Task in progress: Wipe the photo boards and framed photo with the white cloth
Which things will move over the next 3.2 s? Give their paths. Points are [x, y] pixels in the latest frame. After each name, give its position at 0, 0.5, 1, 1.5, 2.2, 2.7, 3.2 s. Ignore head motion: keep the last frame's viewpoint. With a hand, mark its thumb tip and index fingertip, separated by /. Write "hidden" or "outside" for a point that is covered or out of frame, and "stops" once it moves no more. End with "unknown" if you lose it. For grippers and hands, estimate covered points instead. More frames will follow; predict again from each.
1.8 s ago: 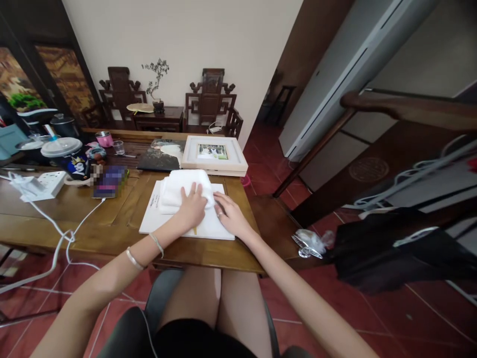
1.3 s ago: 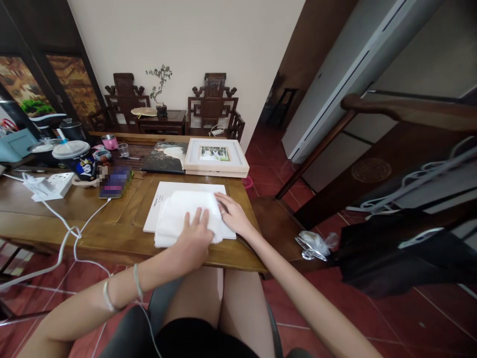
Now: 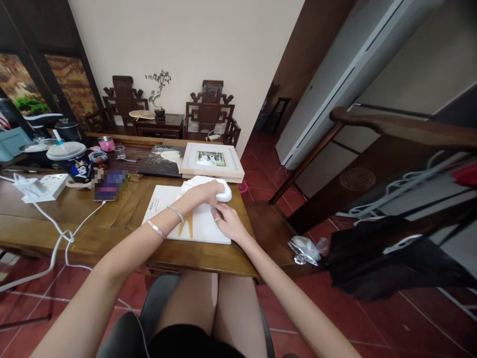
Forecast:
white cloth: [206, 189] [182, 204] [184, 195] [182, 224] [184, 202] [184, 198] [157, 194]
left hand: [217, 203]/[216, 199] [196, 221]/[201, 220] [191, 209]/[199, 209] [197, 246]/[201, 240] [200, 216]/[203, 216] [199, 211]/[200, 210] [168, 204]/[171, 206]

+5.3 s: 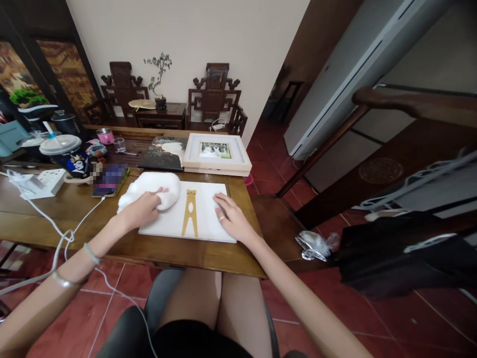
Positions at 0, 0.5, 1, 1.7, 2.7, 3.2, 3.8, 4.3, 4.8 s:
white cloth: hidden [148, 215] [158, 196] [171, 184] [185, 191] [185, 228] [201, 225] hidden hidden
right hand: [217, 209]/[210, 198] [217, 209]/[210, 199] [217, 209]/[210, 199] [217, 210]/[210, 199] [216, 210]/[209, 199] [217, 210]/[208, 198] [231, 195]/[219, 190] [216, 210]/[206, 201] [217, 209]/[208, 200]

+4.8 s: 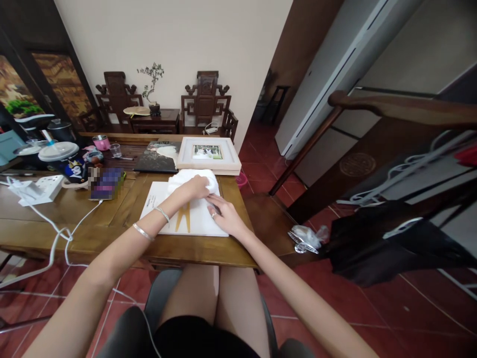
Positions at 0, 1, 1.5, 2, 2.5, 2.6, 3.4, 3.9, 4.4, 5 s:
white cloth: hidden [181, 186] [177, 220] [180, 185] [179, 221] [179, 193] [144, 226] [156, 186] [144, 227] [148, 184]

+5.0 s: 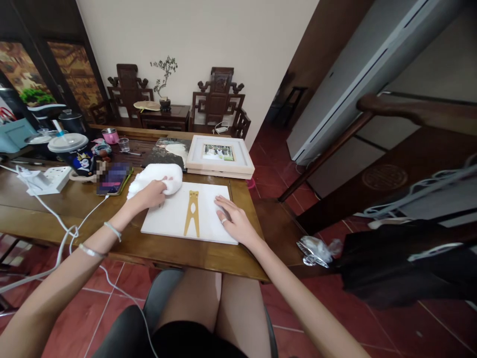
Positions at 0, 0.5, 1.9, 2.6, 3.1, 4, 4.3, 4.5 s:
white cloth: [156, 181] [149, 224] hidden [189, 196] [191, 199] [205, 221] [197, 246] [187, 196]
left hand: [161, 193]/[170, 196] [148, 250]/[169, 248] unknown
right hand: [218, 211]/[211, 202] [218, 212]/[211, 202] [217, 212]/[210, 202] [219, 212]/[211, 202] [220, 213]/[211, 202] [233, 197]/[225, 189] [225, 202]/[216, 197] [219, 212]/[211, 203]

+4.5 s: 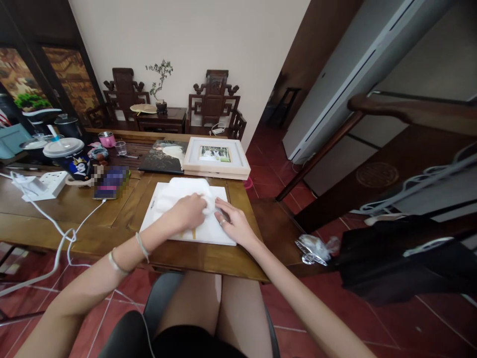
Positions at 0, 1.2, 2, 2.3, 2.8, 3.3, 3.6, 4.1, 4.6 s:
white cloth: [184, 198] [184, 217] [185, 223] [175, 185] [146, 240] [155, 185] [145, 225] [163, 191] [179, 233]
left hand: [199, 213]/[203, 212] [201, 235]/[206, 232] [201, 248]/[204, 243] [183, 194]/[188, 196] [139, 272]/[174, 255] [157, 197]/[169, 196] [143, 253]/[157, 257] [172, 206]/[180, 205] [185, 263]/[196, 262]

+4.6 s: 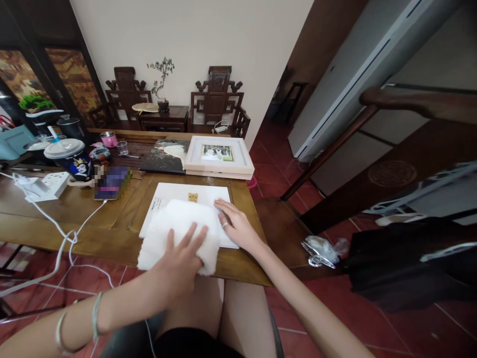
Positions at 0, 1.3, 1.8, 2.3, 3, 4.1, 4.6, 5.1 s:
white cloth: [180, 236] [201, 212] [181, 217] [208, 191] [153, 235] [162, 190] [153, 233] [165, 187]
left hand: [186, 267]/[197, 266] [217, 242]/[219, 235] [199, 232]/[200, 231] [214, 205]/[221, 206] [152, 255]/[171, 255] [172, 206]/[178, 208] [159, 263]/[172, 266] [176, 198]/[181, 198]
right hand: [219, 215]/[210, 205] [234, 198]/[225, 191] [218, 215]/[210, 208] stops

